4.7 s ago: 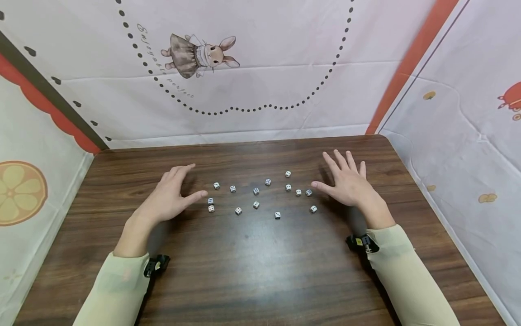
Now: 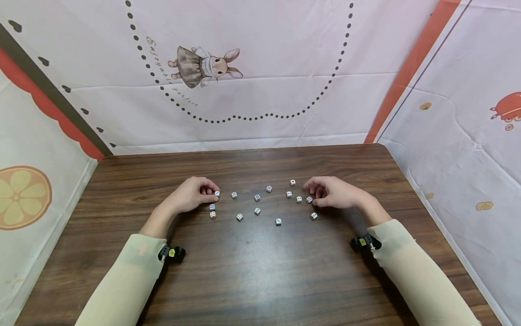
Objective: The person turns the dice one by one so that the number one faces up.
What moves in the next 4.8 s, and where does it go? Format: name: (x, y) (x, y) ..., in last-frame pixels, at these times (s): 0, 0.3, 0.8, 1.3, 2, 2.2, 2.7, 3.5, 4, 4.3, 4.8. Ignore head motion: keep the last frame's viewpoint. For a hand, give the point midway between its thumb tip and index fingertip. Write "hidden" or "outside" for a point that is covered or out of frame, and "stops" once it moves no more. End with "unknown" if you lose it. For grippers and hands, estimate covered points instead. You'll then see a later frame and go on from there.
right hand: (306, 196) (305, 201) (303, 198) (306, 197) (302, 197) (303, 198) (302, 198) (304, 196) (298, 198) (295, 201) (294, 202)

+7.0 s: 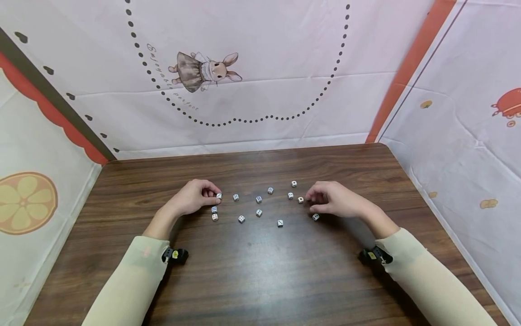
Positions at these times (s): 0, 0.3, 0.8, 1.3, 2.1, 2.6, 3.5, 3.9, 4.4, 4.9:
right hand: (305, 206) (309, 217) (312, 220) (311, 219) (309, 218) (302, 206) (286, 198) stops

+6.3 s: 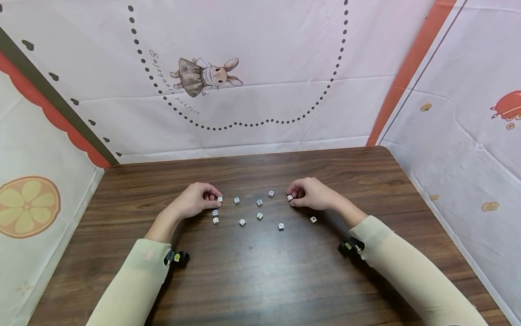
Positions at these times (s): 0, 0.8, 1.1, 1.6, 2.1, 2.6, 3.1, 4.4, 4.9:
right hand: (287, 200) (286, 201) (287, 200) (289, 202) (286, 198) (275, 190) (268, 196) stops

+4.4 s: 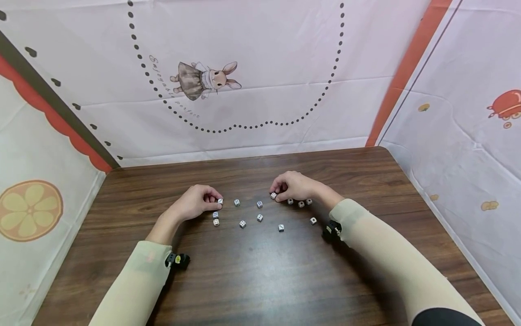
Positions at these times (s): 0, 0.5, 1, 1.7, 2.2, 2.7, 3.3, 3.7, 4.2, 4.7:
right hand: (270, 198) (271, 197) (270, 198) (272, 198) (271, 196) (275, 196) (275, 228) stops

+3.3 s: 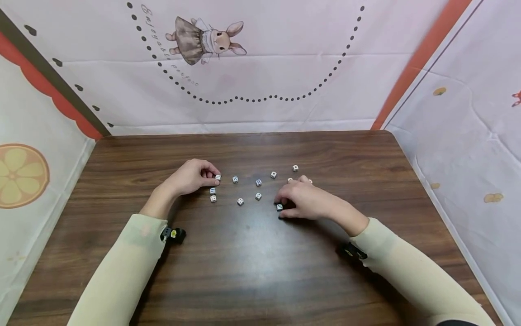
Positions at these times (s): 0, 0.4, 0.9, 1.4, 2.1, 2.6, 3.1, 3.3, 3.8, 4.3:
right hand: (275, 211) (275, 209) (278, 209) (277, 207) (276, 207) (278, 207) (279, 208) (279, 208) (275, 205) (266, 187)

